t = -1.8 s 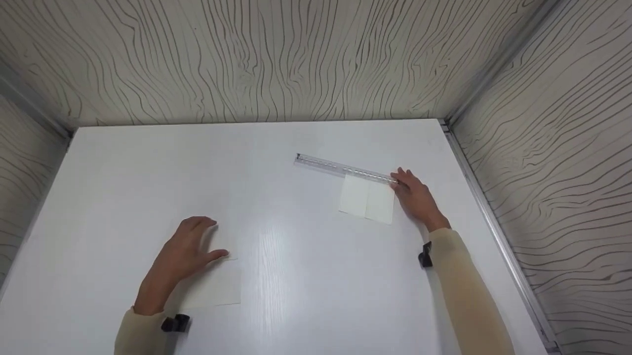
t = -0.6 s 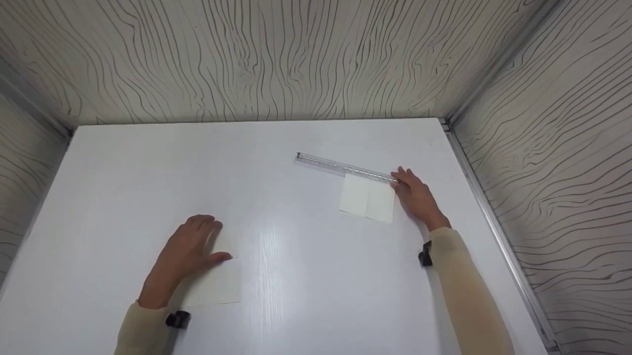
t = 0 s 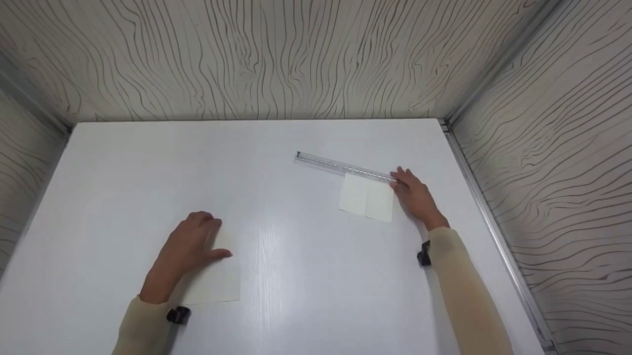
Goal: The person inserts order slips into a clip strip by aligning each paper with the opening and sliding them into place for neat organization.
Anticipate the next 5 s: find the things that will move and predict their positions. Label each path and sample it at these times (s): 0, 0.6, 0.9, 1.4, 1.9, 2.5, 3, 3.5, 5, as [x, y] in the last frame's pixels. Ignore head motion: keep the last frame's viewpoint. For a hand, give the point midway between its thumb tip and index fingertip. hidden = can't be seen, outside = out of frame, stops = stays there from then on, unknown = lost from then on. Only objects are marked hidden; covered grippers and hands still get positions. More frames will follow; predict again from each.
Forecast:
white paper order slip: [221, 240] [221, 240] [221, 240] [220, 237] [221, 236] [224, 240] [225, 238] [227, 234] [249, 206]
left hand: [233, 247] [233, 248] [233, 247] [233, 246] [234, 243] [231, 237] [233, 233] [234, 227] [249, 198]

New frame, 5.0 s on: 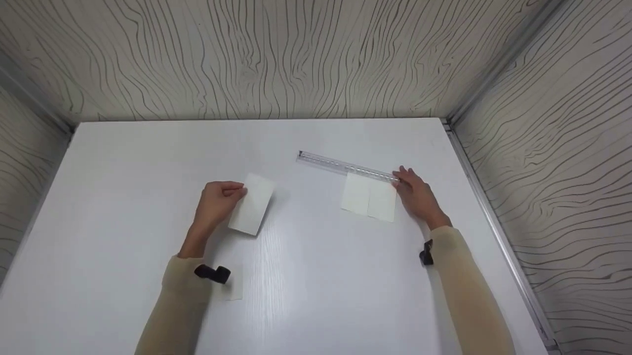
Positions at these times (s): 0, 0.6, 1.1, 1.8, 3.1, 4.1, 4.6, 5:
white paper order slip: [252, 205] [262, 196] [265, 188] [271, 178] [284, 176] [287, 172] [290, 171] [292, 170]
left hand: [252, 197] [261, 188] [263, 181] [269, 174] [280, 177] [281, 176] [286, 172] [288, 172]

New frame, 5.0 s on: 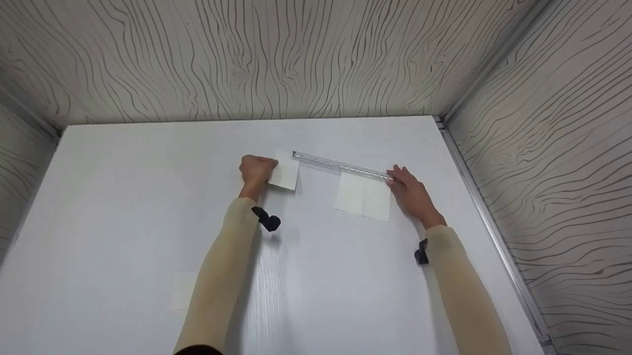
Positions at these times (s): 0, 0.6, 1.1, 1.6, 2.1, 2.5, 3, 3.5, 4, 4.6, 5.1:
white paper order slip: [285, 171] [288, 172] [292, 172] [294, 173] [297, 174] [299, 175] [302, 177] [304, 178] [306, 179] [310, 180] [314, 181]
left hand: [282, 173] [283, 172] [287, 173] [289, 174] [292, 175] [294, 175] [297, 176] [300, 176] [304, 178] [306, 178] [309, 178]

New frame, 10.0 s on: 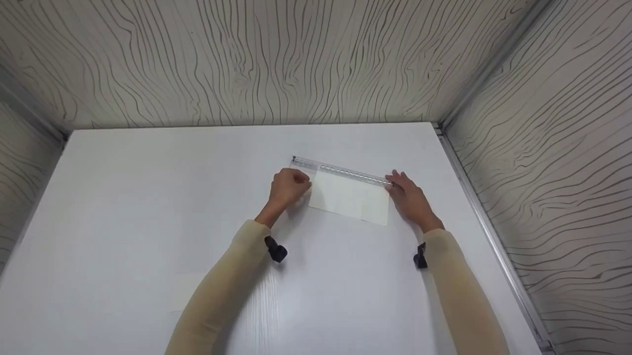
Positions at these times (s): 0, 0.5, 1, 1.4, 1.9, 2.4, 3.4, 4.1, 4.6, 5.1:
white paper order slip: [184, 292] [184, 292] [184, 292] [184, 292] [184, 292] [184, 292] [184, 292] [184, 292] [184, 292] [201, 299]
left hand: [317, 190] [309, 203] [294, 214] [284, 224] [265, 238] [248, 253] [235, 281] [234, 289] stops

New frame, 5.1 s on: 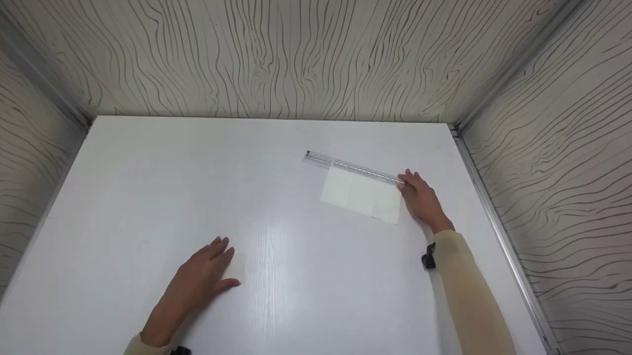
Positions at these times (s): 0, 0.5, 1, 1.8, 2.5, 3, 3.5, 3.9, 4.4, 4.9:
white paper order slip: [226, 272] [227, 267] [230, 257] [229, 256] [227, 255] [225, 254] [220, 246] [221, 240] [224, 242] [235, 225]
left hand: [244, 275] [241, 273] [244, 268] [237, 260] [233, 262] [231, 263] [226, 256] [230, 250] [228, 228] [242, 219]

